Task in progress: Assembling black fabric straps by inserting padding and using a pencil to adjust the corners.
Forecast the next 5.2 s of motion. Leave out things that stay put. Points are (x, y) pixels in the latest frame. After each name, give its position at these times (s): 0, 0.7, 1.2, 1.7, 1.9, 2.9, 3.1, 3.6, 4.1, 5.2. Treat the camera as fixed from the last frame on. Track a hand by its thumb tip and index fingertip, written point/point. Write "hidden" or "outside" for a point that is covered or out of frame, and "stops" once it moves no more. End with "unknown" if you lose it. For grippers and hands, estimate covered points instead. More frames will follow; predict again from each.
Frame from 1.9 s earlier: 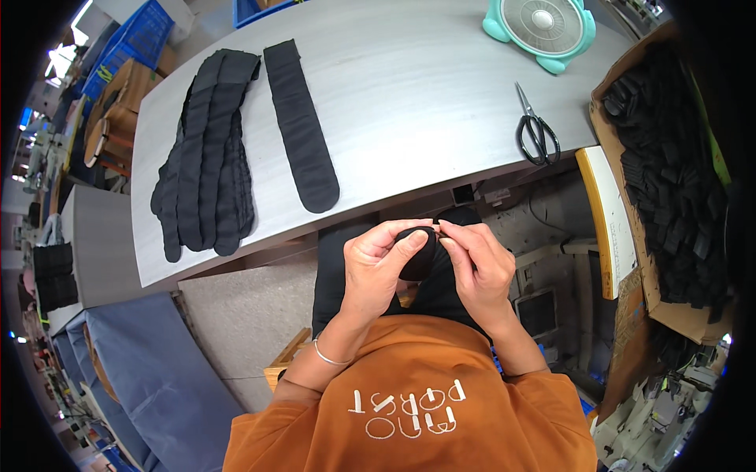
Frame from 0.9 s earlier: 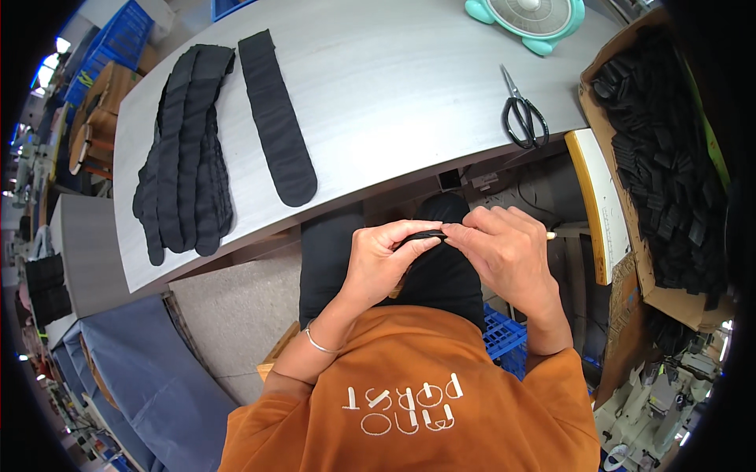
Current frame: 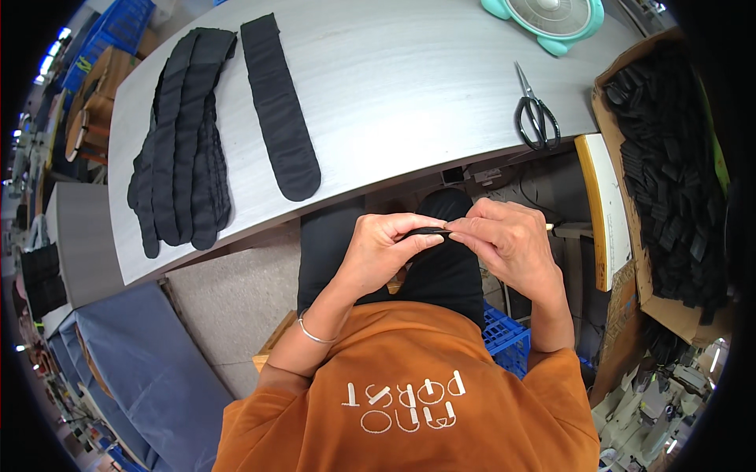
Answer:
black padded strap: (425, 236) (405, 152) (386, 154) (387, 150) (391, 154) (391, 163) (415, 177) (481, 250) (498, 364) hidden
wooden-handled awl: (502, 229) (444, 191) (433, 188) (449, 248) (452, 247) (464, 268) (483, 288) hidden hidden (452, 94)
left hand: (435, 236)/(442, 225) (382, 48)/(395, 49) (409, 82)/(374, 48) (406, 77)/(370, 46) (407, 98)/(369, 59) (434, 237)/(437, 224) (430, 209)/(437, 200) (469, 211)/(465, 208) (325, 192)/(305, 156) (337, 172)/(339, 164)
right hand: (460, 236)/(458, 226) (403, 195)/(401, 203) (396, 196)/(395, 205) (420, 243)/(418, 260) (423, 241)/(421, 258) (438, 260)/(444, 272) (456, 284)/(466, 301) (486, 305)/(494, 300) (480, 381)/(486, 380) (536, 91)/(548, 69)

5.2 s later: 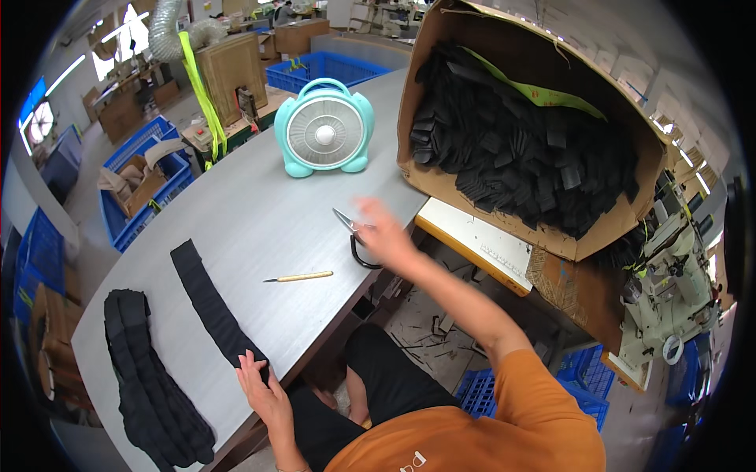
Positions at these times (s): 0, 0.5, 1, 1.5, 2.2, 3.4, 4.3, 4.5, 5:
black fabric sleeve: (213, 309) (213, 309) (213, 309) (213, 309) (213, 309) (224, 316) (228, 315) stops
gray foam padding strip: hidden (490, 91) (312, 274) (309, 376) (374, 352) (389, 327) (295, 362) stops
left hand: (265, 373)/(263, 367) (277, 369)/(264, 360) (310, 357)/(291, 337) (217, 370)/(224, 354) (313, 388)/(300, 371) (271, 364)/(268, 355) (268, 361)/(272, 352) (269, 364)/(275, 354) (278, 370)/(277, 358)
right hand: (356, 223)/(354, 199) (476, 96)/(469, 88) (380, 374)/(376, 373) (405, 361)/(395, 348) (304, 358)/(303, 350) (307, 340)/(302, 331) (297, 363)/(277, 346) (289, 367)/(276, 339) (289, 370)/(284, 352)

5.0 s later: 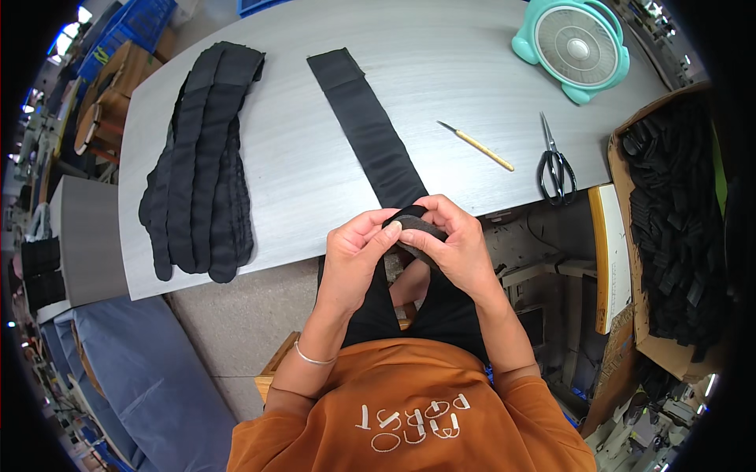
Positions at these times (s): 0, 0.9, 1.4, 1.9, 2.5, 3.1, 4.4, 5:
black fabric sleeve: (371, 136) (373, 136) (377, 146) (384, 150) (381, 157) (379, 161) (382, 165) (379, 167)
gray foam padding strip: (421, 232) (422, 234) (422, 248) (425, 246) (430, 257) (434, 264) (437, 273) (435, 274)
left hand: (396, 229)/(402, 213) (379, 212)/(389, 203) (405, 233)/(412, 234) (407, 224)/(410, 231) (407, 236)/(408, 240) (416, 249)/(417, 254) (419, 260)/(420, 265) (419, 261)/(416, 267)
right hand: (406, 236)/(411, 211) (413, 227)/(416, 217) (416, 243)/(442, 217) (415, 244)/(424, 240) (419, 255)/(431, 253) (424, 263)/(434, 258) (428, 272)/(435, 264) (427, 272)/(439, 267)

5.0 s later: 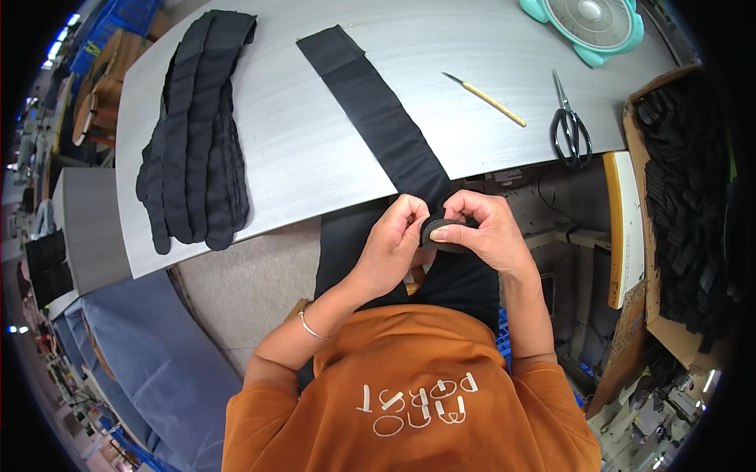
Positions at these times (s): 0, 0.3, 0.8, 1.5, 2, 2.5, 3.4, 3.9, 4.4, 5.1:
black fabric sleeve: (378, 114) (379, 116) (379, 119) (382, 126) (382, 127) (379, 130) (394, 111) (383, 97) (373, 94) (362, 98)
gray foam padding strip: (443, 234) (444, 234) (443, 238) (445, 241) (440, 242) (450, 282) (470, 252) (465, 249) (444, 238) (457, 244)
left hand: (426, 219)/(423, 227) (426, 222)/(426, 224) (428, 230)/(427, 231) (426, 232)/(424, 235) (423, 231)/(422, 232) (428, 220)/(428, 224) (382, 76)/(369, 49) (430, 191)/(431, 184) (417, 198)/(416, 184) (382, 188)/(380, 180)
right hand: (434, 231)/(448, 226) (438, 233)/(449, 225) (435, 236)/(445, 231) (437, 241)/(448, 234) (433, 238)/(438, 236) (441, 235)/(437, 230) (466, 212)/(459, 207) (449, 204)/(439, 201) (426, 197)/(423, 194) (474, 190)/(433, 221)

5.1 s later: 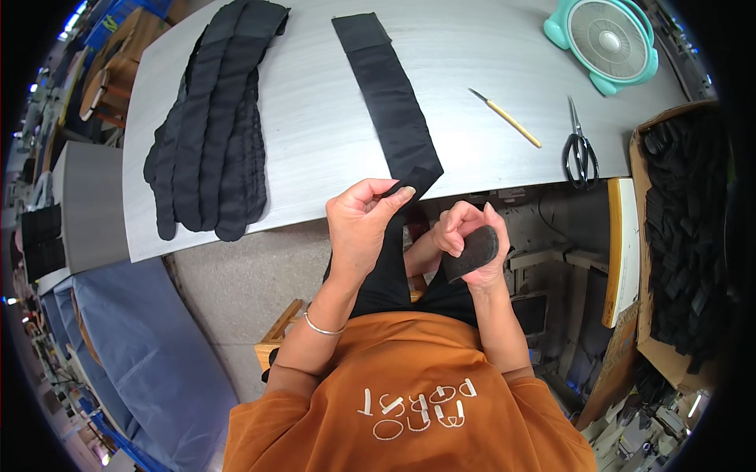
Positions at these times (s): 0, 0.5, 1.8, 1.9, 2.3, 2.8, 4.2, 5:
black fabric sleeve: (392, 104) (391, 106) (389, 104) (387, 104) (393, 113) (370, 115) (373, 124) (380, 125)
gray foam padding strip: (471, 254) (433, 207) (431, 215) (427, 216) (430, 227) (421, 232) (437, 241) (441, 248)
left hand: (403, 194)/(402, 185) (409, 199)/(407, 198) (391, 192)/(411, 196) (399, 193)/(414, 200) (404, 211)/(413, 213) (400, 223)/(411, 217) (428, 230)/(430, 227) (433, 236)/(433, 235)
right hand: (491, 203)/(451, 230) (434, 181)/(453, 178) (429, 204)/(430, 191) (425, 206)/(429, 194) (425, 216)/(434, 204) (420, 227)/(422, 218) (439, 237)/(449, 231) (444, 247)/(454, 239)

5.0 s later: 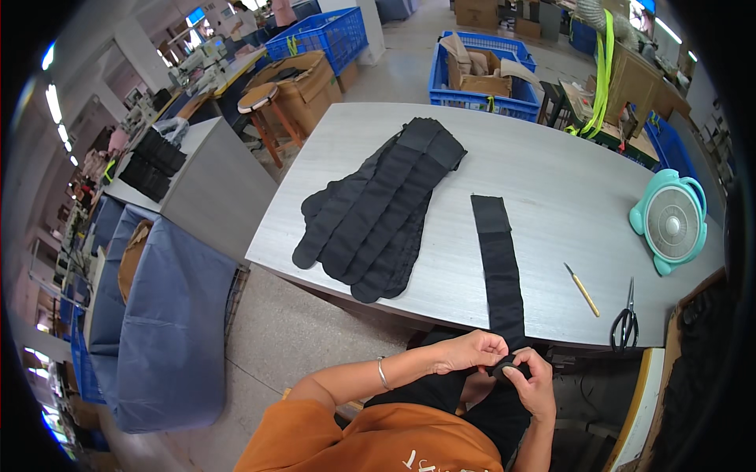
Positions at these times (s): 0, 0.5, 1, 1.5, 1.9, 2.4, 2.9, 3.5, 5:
black fabric sleeve: (501, 271) (500, 273) (499, 272) (497, 274) (500, 277) (499, 273) (498, 277) (493, 283) (478, 292)
gray foam padding strip: (506, 371) (504, 372) (511, 367) (518, 364) (524, 367) (529, 362) (530, 358) (538, 414) (497, 382)
left hand: (504, 360)/(503, 360) (504, 362)/(503, 362) (507, 350)/(505, 348) (511, 353)/(509, 350) (518, 355)/(521, 354) (520, 350)/(514, 347) (520, 345)/(518, 345) (508, 353)/(505, 351) (509, 348)/(520, 352)
right hand: (508, 370)/(518, 367) (506, 369)/(513, 368) (514, 358)/(521, 360) (518, 360)/(521, 354) (529, 359)/(534, 356) (531, 354)/(535, 348) (530, 352)/(531, 347) (517, 357)/(521, 352) (510, 367)/(521, 363)

